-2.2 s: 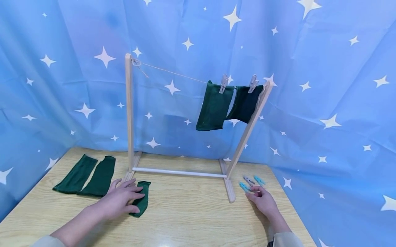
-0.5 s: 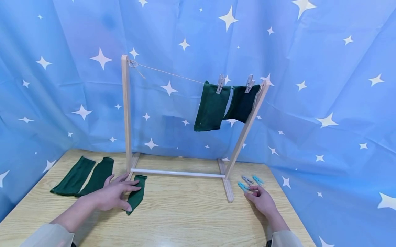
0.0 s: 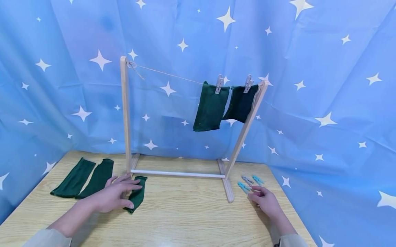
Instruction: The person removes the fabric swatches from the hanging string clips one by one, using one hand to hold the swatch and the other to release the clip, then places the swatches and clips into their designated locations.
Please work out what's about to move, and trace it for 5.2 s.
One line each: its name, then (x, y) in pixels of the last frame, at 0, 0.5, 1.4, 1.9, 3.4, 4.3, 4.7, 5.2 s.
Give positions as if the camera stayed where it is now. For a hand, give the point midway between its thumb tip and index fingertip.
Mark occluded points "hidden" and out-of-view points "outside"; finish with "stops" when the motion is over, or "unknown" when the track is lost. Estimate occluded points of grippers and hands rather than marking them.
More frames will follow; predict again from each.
wide green fabric swatch: (211, 108) (211, 108) (211, 108) (211, 108) (208, 112) (200, 124) (189, 134) (183, 148)
gray clothespin: (219, 84) (219, 84) (219, 84) (219, 84) (221, 88) (236, 94) (241, 124) (248, 157)
left hand: (143, 197) (158, 176) (200, 116) (206, 99) (213, 103) (203, 106) (190, 117) (183, 132)
right hand: (255, 190) (258, 169) (237, 91) (226, 74) (226, 81) (245, 90) (250, 122) (255, 154)

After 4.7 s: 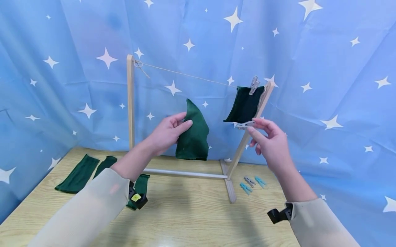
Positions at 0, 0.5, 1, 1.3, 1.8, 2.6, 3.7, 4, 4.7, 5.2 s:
wide green fabric swatch: (193, 134) (185, 147) (178, 163) (176, 169) (172, 179) (165, 199) (161, 201) (160, 200) (169, 204) (169, 204)
gray clothespin: (245, 125) (251, 158) (258, 183) (265, 195) stops
left hand: (195, 117) (187, 132) (181, 147) (180, 154) (179, 162) (172, 182) (170, 210) stops
right hand: (255, 123) (259, 155) (266, 182) (273, 193) (275, 197) stops

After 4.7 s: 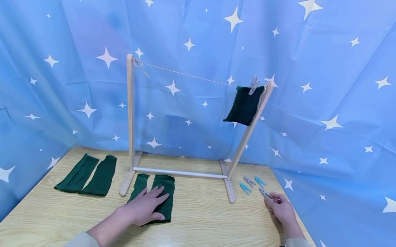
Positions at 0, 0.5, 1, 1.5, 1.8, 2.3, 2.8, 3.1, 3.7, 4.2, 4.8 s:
left hand: (172, 207) (171, 208) (172, 202) (180, 183) (186, 175) (208, 154) (227, 130) (233, 112) (246, 102) (239, 104) (238, 105)
right hand: (272, 197) (272, 197) (274, 195) (279, 182) (277, 171) (278, 147) (278, 126) (278, 119) (272, 94) (261, 77) (251, 79)

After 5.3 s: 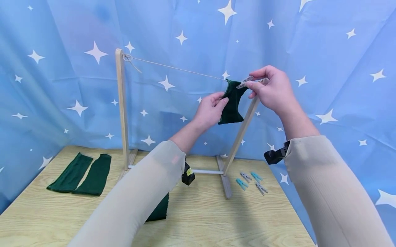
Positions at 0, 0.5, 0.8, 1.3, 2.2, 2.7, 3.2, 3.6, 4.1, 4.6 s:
short dark green fabric swatch: (232, 103) (235, 106) (230, 119) (216, 145) (194, 178) (193, 181) (194, 192) (194, 197) (192, 201) (190, 201)
gray clothespin: (246, 82) (257, 78) (267, 86) (268, 138) (262, 197) (256, 196) stops
left hand: (232, 95) (233, 96) (230, 105) (216, 130) (195, 163) (195, 167) (196, 176) (194, 183) (189, 188) (188, 192)
right hand: (252, 79) (268, 76) (278, 87) (278, 138) (269, 192) (264, 199) stops

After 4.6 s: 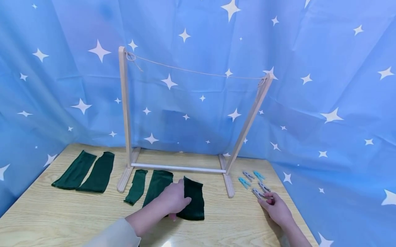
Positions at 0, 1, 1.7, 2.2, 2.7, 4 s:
left hand: (191, 191) (200, 217) (201, 185) (198, 184) (200, 182) (198, 201)

